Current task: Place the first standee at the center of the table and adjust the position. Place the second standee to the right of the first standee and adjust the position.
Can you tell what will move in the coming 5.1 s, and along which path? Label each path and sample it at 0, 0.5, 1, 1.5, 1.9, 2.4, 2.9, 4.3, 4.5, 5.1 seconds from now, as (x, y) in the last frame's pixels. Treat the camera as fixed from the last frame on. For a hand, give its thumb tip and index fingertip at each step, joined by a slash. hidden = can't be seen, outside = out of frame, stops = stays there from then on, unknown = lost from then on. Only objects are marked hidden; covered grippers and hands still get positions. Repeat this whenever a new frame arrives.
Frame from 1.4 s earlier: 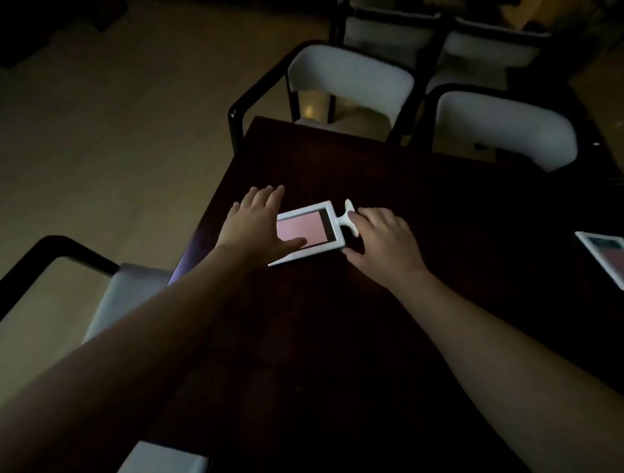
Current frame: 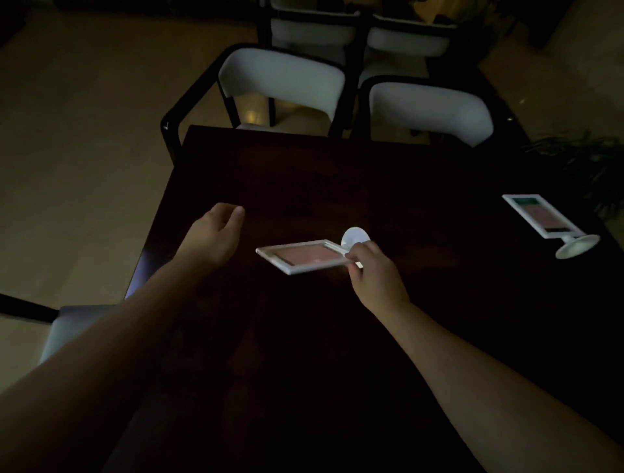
white standee with pink card: (312, 255) (410, 258) (444, 269) (439, 267) (470, 271) (536, 271) (555, 256) (538, 233) (552, 233) (552, 233)
left hand: (240, 206)/(238, 208) (328, 277)/(327, 262) (400, 305)/(400, 281) (404, 319)/(403, 283) (434, 322)/(430, 287) (483, 322)/(484, 289) (503, 308)/(504, 276) (502, 290)/(491, 254) (555, 296)/(546, 269) (602, 258)/(587, 234)
right hand: (352, 264)/(349, 261) (421, 284)/(430, 287) (440, 286)/(447, 279) (416, 313)/(415, 295) (439, 318)/(440, 297) (492, 314)/(493, 298) (510, 300)/(513, 284) (514, 281)/(512, 264) (566, 265)/(561, 261) (598, 245)/(594, 227)

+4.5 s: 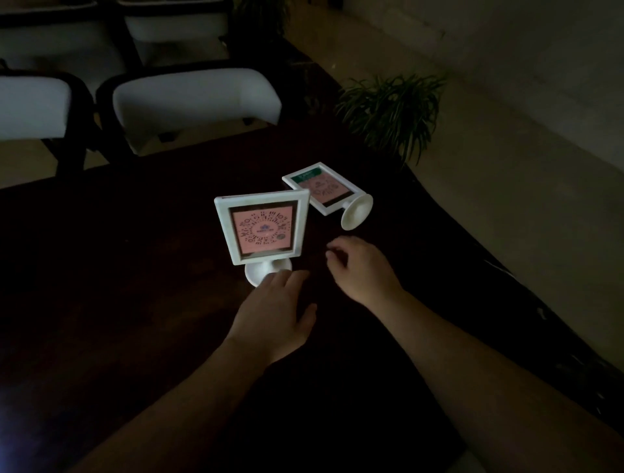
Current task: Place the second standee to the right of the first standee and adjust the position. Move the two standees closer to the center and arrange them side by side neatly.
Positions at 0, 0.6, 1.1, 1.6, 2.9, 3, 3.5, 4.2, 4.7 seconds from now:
white standee with green-topped pink card: (326, 191) (326, 188) (352, 195) (373, 201) (376, 227) (374, 223) (354, 203) (348, 204) (347, 206)
left hand: (322, 302)/(312, 265) (365, 225)/(349, 199) (339, 212)/(326, 216) (366, 215)/(365, 207) (371, 316)/(353, 274) (368, 310)/(350, 269) (349, 287)/(332, 251) (296, 207)/(295, 162) (267, 198)/(268, 187)
right hand: (332, 249)/(332, 243) (367, 205)/(359, 186) (391, 238)/(387, 235) (414, 228)/(422, 210) (370, 291)/(366, 273) (365, 285)/(363, 267) (344, 265)/(345, 249) (361, 189)/(353, 171) (358, 180)/(341, 157)

